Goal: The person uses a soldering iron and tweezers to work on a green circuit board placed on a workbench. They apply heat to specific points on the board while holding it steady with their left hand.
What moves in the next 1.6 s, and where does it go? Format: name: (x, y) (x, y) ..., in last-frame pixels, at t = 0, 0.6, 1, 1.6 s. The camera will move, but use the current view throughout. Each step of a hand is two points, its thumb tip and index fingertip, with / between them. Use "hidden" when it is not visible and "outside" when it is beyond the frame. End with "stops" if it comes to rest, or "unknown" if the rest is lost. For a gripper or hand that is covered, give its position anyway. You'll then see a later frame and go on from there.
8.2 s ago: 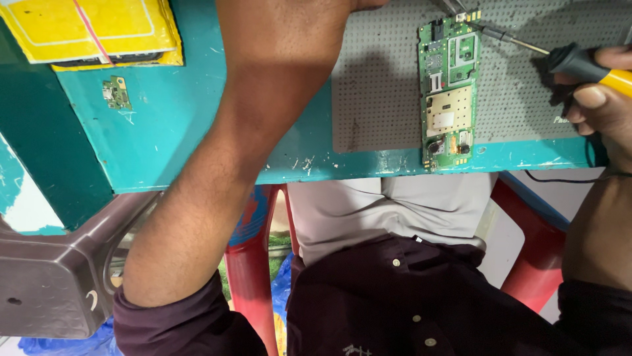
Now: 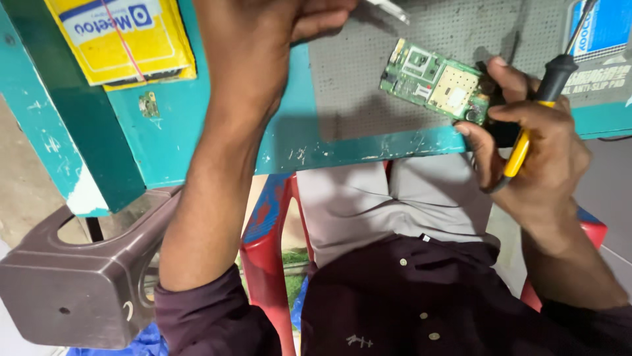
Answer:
green phone circuit board: (436, 82) (460, 83) (457, 80) (446, 40)
yellow and black soldering iron: (551, 84) (525, 150) (537, 102) (522, 43)
metal tweezers: (383, 6) (337, 35) (304, 79) (329, 56)
left hand: outside (300, 13)/(286, 1) (319, 77)/(277, 45) (338, 54)/(301, 29)
right hand: (456, 121)/(505, 108) (518, 211)/(522, 168) (512, 180)/(515, 111) (496, 76)/(498, 66)

